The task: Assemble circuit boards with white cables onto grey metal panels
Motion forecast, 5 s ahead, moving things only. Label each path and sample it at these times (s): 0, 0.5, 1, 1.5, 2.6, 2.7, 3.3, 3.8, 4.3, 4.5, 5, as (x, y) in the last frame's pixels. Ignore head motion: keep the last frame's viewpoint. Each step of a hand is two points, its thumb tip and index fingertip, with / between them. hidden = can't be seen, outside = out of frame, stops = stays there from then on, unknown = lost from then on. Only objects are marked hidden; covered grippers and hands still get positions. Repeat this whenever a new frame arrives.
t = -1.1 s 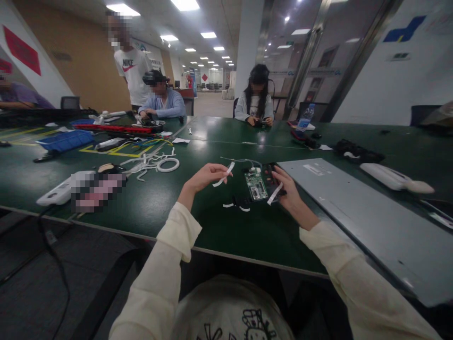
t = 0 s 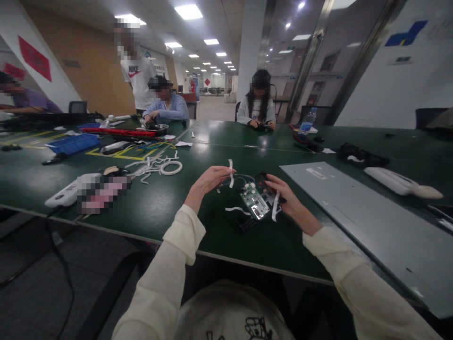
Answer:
green circuit board in black frame with taped cables: (258, 200) (257, 201) (257, 199) (264, 189) (267, 183) (266, 182) (269, 178) (266, 179) (257, 191) (255, 192) (246, 178)
left hand: (233, 173)/(235, 172) (237, 177)/(237, 177) (236, 178)/(238, 168) (234, 170)/(236, 167) (240, 187)/(240, 186) (244, 188)/(244, 186) (253, 193)/(252, 193) (252, 195)/(249, 178) (247, 183)/(248, 183) (248, 185)/(250, 183) (237, 175)/(237, 172)
right hand: (266, 184)/(265, 175) (266, 184)/(265, 175) (266, 183)/(266, 175) (276, 177)/(276, 169) (280, 174)/(281, 168) (282, 174)/(283, 167) (285, 173)/(287, 167) (283, 174)/(285, 167) (270, 179)/(270, 170) (268, 179)/(267, 171) (285, 178)/(291, 172)

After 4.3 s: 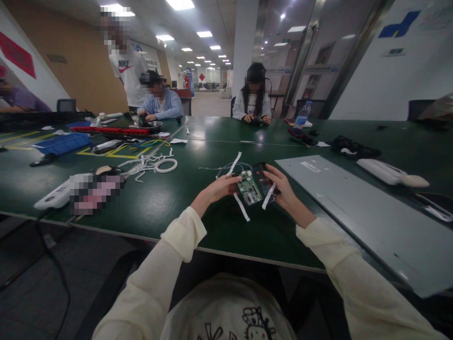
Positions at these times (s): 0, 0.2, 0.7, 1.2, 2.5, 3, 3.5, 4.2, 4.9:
green circuit board in black frame with taped cables: (252, 186) (250, 187) (240, 173) (237, 169) (232, 165) (235, 168) (234, 168) (250, 171) (247, 179)
grey metal panel: (350, 204) (350, 204) (350, 204) (348, 203) (256, 198) stops
left hand: (242, 178)/(243, 178) (243, 180)/(245, 178) (232, 170)/(232, 168) (227, 166)/(227, 166) (221, 162)/(222, 163) (223, 164)/(224, 164) (222, 164)/(224, 165) (235, 172)/(240, 171) (229, 203)/(233, 200)
right hand: (265, 173)/(264, 165) (263, 173)/(261, 166) (280, 172)/(286, 165) (276, 178)/(281, 170) (217, 243)/(204, 227) (240, 185)/(245, 165) (238, 188)/(250, 159) (261, 169)/(265, 159) (260, 177)/(261, 168)

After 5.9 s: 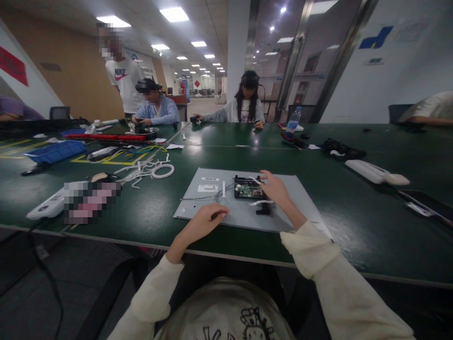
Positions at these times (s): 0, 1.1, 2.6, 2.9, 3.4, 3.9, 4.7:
green circuit board in black frame with taped cables: (248, 188) (244, 188) (234, 189) (235, 189) stops
grey metal panel: (248, 200) (244, 198) (232, 199) stops
left hand: (225, 214)/(232, 214) (220, 197)/(213, 181) (231, 199)/(228, 176) (233, 191)/(230, 175) (241, 184)/(241, 172) (241, 185)/(237, 169) (241, 186)/(235, 169)
right hand: (263, 184)/(261, 172) (265, 182)/(267, 175) (257, 187)/(249, 180) (254, 187)/(250, 187) (253, 185)/(249, 186) (252, 180)/(248, 179) (256, 173)/(251, 171)

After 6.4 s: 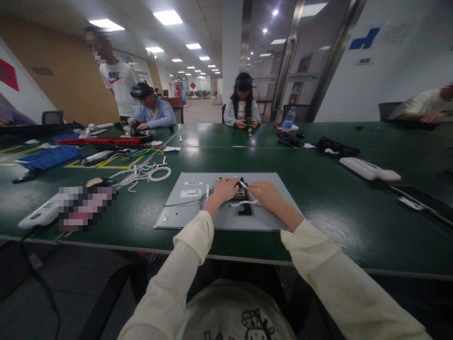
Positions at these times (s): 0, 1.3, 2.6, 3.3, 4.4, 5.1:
left hand: (237, 186)/(240, 181) (238, 187)/(240, 181) (237, 185)/(240, 181) (237, 184)/(238, 181) (239, 175)/(240, 176) (244, 198)/(240, 208)

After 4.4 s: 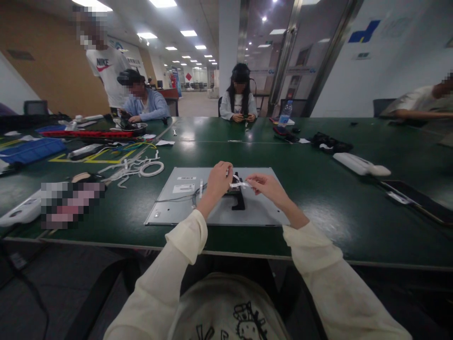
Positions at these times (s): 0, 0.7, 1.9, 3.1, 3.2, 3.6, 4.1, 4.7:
left hand: (232, 170)/(234, 171) (237, 194)/(233, 203) (235, 199)/(232, 203) (208, 177)/(207, 180) (202, 173)/(201, 174) (201, 181)/(201, 182) (202, 181)/(201, 181) (193, 169)/(191, 169)
right hand: (248, 181)/(246, 181) (248, 193)/(246, 192) (245, 197)/(244, 195) (253, 194)/(249, 190) (253, 194)/(248, 190) (236, 204)/(229, 190) (234, 211)/(226, 195) (234, 213)/(226, 194)

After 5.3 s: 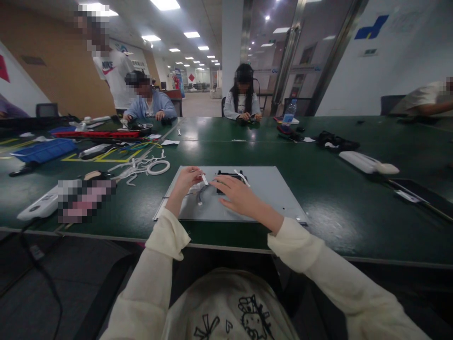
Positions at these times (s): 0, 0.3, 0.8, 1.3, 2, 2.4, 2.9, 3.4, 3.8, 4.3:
left hand: (204, 172)/(201, 172) (206, 174)/(202, 173) (203, 177)/(203, 178) stops
right hand: (221, 199)/(211, 185) (209, 188)/(205, 186) (210, 193)/(209, 193) (209, 197)/(207, 196) (209, 196)/(208, 196) (210, 197)/(209, 196) (210, 197)/(208, 197) (207, 200)/(208, 202) (206, 205)/(210, 206) (203, 209)/(206, 209)

